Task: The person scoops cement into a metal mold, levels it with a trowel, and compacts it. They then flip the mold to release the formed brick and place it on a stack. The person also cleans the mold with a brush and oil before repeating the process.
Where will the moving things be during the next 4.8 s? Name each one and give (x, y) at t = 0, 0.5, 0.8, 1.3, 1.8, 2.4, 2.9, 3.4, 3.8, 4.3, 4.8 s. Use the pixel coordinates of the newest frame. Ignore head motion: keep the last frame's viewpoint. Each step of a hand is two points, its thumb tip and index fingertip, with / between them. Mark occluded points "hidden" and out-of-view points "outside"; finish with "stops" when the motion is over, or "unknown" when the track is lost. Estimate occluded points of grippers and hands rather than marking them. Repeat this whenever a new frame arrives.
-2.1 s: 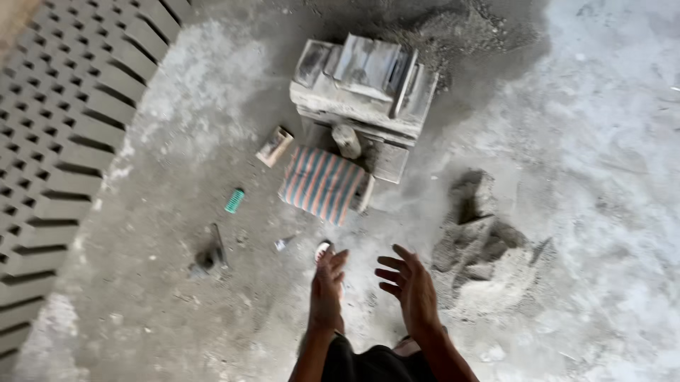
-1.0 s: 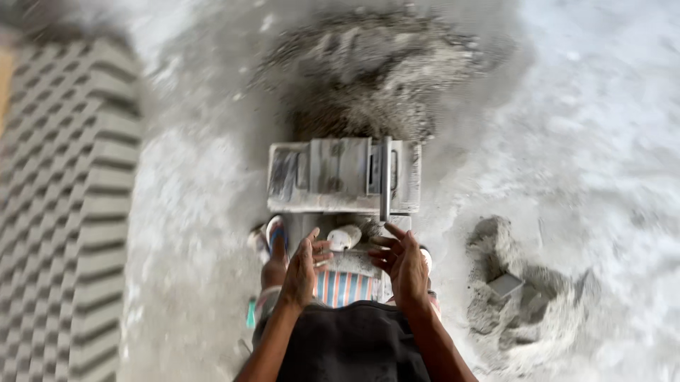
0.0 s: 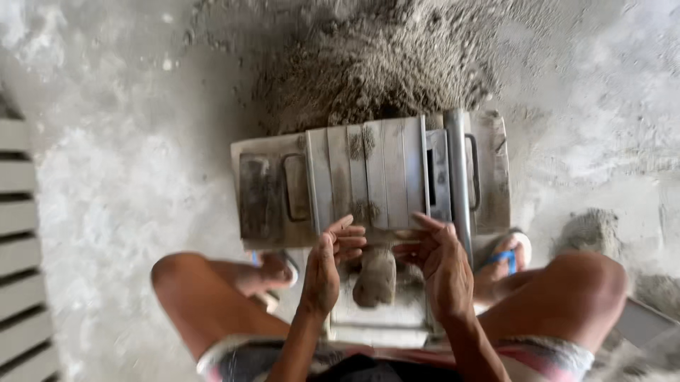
metal scooping plate: (338, 178) (338, 178) (338, 178) (330, 181) (331, 35) (323, 78) (320, 41) (322, 81) (344, 94) (370, 165) (321, 153)
metal scooping plate: (395, 173) (395, 173) (395, 173) (411, 160) (399, 24) (398, 63) (410, 36) (449, 71) (429, 95) (383, 218) (387, 174)
left hand: (324, 237)/(351, 218) (299, 288)/(319, 254) (311, 265)/(314, 245) (306, 165)/(307, 179) (319, 29)/(322, 38) (323, 92)/(324, 93) (324, 85)/(320, 62) (324, 132)/(312, 99) (329, 139)/(319, 114) (334, 165)/(360, 160) (325, 198)/(314, 171)
right hand: (452, 228)/(413, 215) (421, 286)/(398, 254) (411, 284)/(409, 264) (432, 150)/(450, 148) (401, 17)/(413, 26) (395, 61)/(396, 82) (410, 56)/(406, 64) (438, 101)/(424, 112) (447, 113)/(450, 133) (406, 204)/(402, 207) (418, 181)/(391, 175)

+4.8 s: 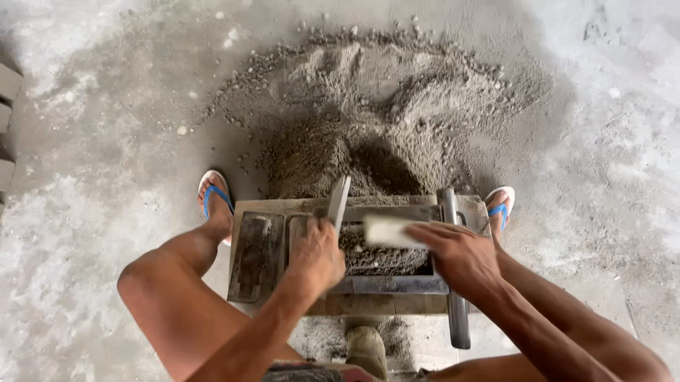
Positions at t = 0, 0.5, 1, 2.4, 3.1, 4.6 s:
metal scooping plate: (338, 207) (368, 207) (331, 123) (349, 128) (340, 170) (340, 170)
metal scooping plate: (397, 232) (394, 319) (375, 167) (405, 165) hidden hidden
wooden tamping block with handle: hidden hidden hidden hidden (184, 348) (250, 191)
left hand: (339, 249)/(330, 222) (348, 227)/(366, 208) (319, 146)/(320, 135) (327, 147)/(333, 139) (217, 156)/(215, 154) (264, 187)/(254, 164)
right hand: (432, 237)/(406, 231) (429, 317)/(408, 301) (401, 169)/(387, 164) (440, 194)/(430, 190) (265, 139)/(265, 134) (322, 168)/(326, 159)

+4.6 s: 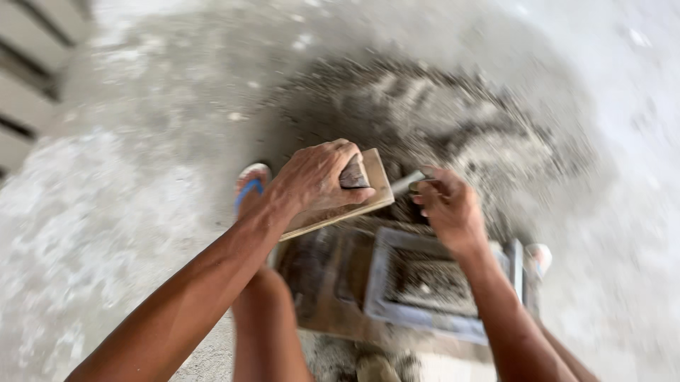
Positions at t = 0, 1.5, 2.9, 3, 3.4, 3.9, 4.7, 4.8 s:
wooden tamping block with handle: (340, 193) (459, 280) (447, 281) (447, 280) (440, 280) (456, 280) (367, 242) (255, 254)
steel pipe: (515, 281) (573, 318) (469, 347) (493, 349) (486, 349) (537, 345) (508, 309) (508, 309)
left hand: (366, 193)/(351, 167) (500, 313)/(495, 271) (410, 306)/(416, 252) (420, 302)/(419, 249) (408, 309)/(408, 248) (463, 317)/(467, 254) (376, 255)/(376, 215) (281, 257)/(264, 216)
right hand: (424, 185)/(421, 176) (609, 309)/(588, 321) (489, 314)/(463, 336) (503, 301)/(477, 325) (505, 313)/(481, 351) (574, 345)/(541, 352) (415, 258)/(397, 215) (306, 250)/(278, 208)

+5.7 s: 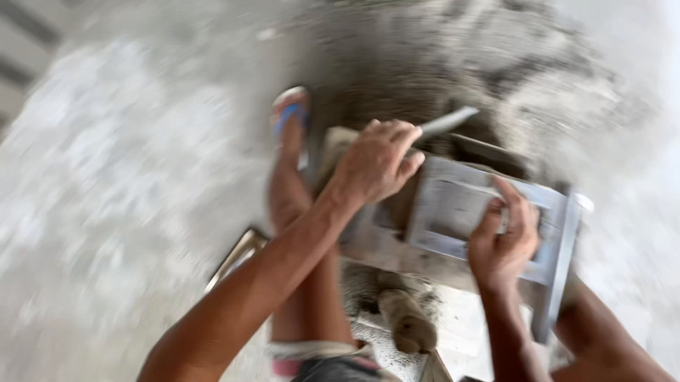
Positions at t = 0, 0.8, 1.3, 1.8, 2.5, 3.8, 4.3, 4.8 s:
left hand: (420, 157)/(421, 131) outside outside/(639, 368) outside outside outside outside/(667, 334) outside/(659, 327)
right hand: (499, 204)/(493, 181) (661, 322)/(668, 304) outside outside outside outside outside/(677, 380) (642, 363)/(630, 344)

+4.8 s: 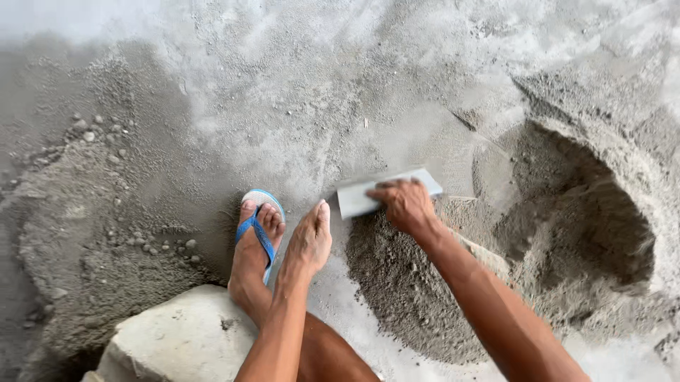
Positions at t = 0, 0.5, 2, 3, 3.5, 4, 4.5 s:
wide gray metal scraper: (388, 192) (605, 255) (596, 342) (433, 201) (363, 266) (595, 347) (498, 373)
left hand: (323, 204)/(322, 204) (534, 225)/(512, 219) (618, 318)/(583, 289) (342, 193)/(343, 188) (284, 218)/(294, 207) (553, 316)/(527, 292) (556, 337)/(529, 309)
right hand: (392, 196)/(371, 198) (602, 292)/(596, 283) (555, 350)/(563, 335) (452, 220)/(433, 199) (371, 254)/(367, 272) (597, 377)/(601, 358) (483, 369)/(494, 366)

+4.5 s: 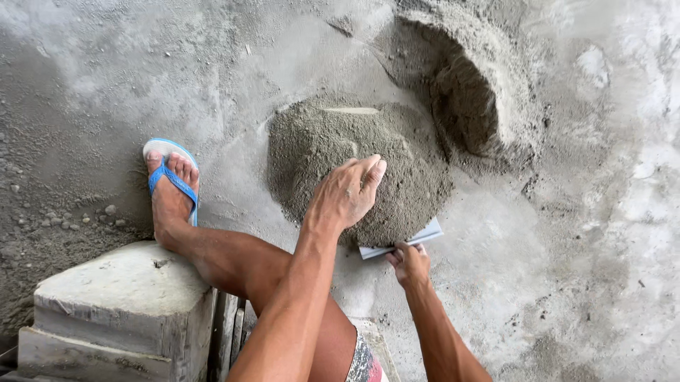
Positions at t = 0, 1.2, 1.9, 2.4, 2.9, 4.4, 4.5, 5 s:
wide gray metal scraper: (402, 239) outside outside outside outside outside outside outside
left hand: (381, 164)/(377, 159) outside outside outside outside outside outside outside
right hand: (398, 245)/(409, 241) outside outside outside outside outside outside outside

